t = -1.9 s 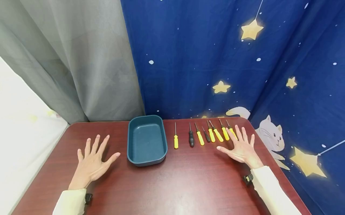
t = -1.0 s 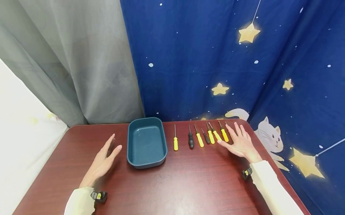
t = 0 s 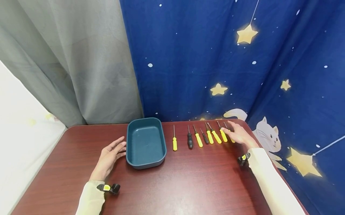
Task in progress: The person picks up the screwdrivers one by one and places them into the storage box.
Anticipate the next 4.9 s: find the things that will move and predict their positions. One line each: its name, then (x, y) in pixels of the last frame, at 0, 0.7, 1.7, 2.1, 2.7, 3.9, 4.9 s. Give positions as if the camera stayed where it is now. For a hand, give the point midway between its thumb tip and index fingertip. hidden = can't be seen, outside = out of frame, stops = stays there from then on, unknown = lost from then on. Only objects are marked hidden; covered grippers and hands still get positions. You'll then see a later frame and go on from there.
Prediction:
yellow-handled screwdriver with black collar: (229, 132) (229, 132) (229, 132) (229, 131) (229, 130) (217, 127) (206, 127)
right hand: (222, 125) (226, 131) (227, 132) (227, 132) (227, 130) (216, 127) (204, 126)

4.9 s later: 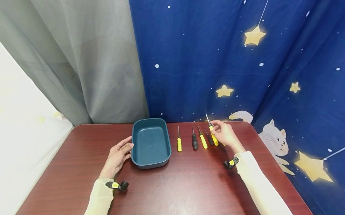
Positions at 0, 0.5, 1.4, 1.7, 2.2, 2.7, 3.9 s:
yellow-handled screwdriver with black collar: (211, 128) (205, 128) (195, 129) (192, 130) (186, 129) (181, 129) (167, 131)
right hand: (209, 127) (202, 127) (192, 128) (188, 129) (183, 128) (178, 128) (163, 130)

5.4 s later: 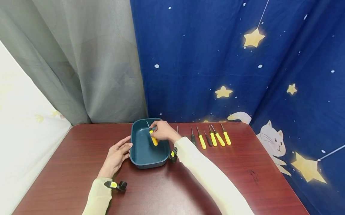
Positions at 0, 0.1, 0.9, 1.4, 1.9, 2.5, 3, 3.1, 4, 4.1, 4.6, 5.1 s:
yellow-handled screwdriver with black collar: (151, 133) (150, 133) (144, 138) (141, 141) (139, 144) stops
right hand: (147, 132) (146, 133) (140, 138) (139, 140) (135, 143) (135, 144) (136, 141) (136, 138) (139, 138) (139, 138) (146, 134) (160, 128)

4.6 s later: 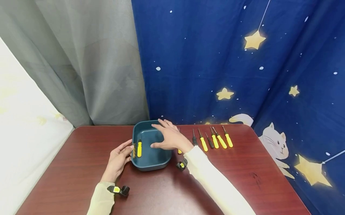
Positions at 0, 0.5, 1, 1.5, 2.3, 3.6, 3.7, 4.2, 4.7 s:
right hand: (148, 136) (162, 130) (176, 124) (190, 122) (211, 123) (224, 134) (225, 135) (227, 136) (227, 137)

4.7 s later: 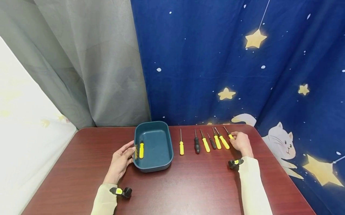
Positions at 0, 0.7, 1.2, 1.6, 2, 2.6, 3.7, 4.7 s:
yellow-handled screwdriver with black collar: (230, 136) (230, 133) (228, 132) (223, 130) (221, 128) (212, 127) (196, 129) (182, 130)
right hand: (229, 137) (229, 134) (226, 132) (221, 130) (218, 129) (210, 126) (194, 129) (180, 130)

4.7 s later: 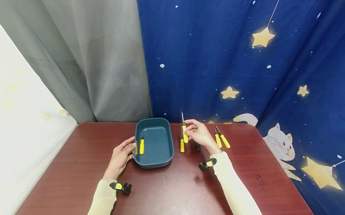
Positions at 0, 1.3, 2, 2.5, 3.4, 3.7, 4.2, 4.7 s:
yellow-handled screwdriver with black collar: (184, 128) (172, 130) (163, 132) (158, 133) (151, 136) (151, 136) (149, 138) (148, 140)
right hand: (181, 127) (167, 130) (159, 131) (153, 133) (147, 135) (147, 135) (146, 138) (145, 140)

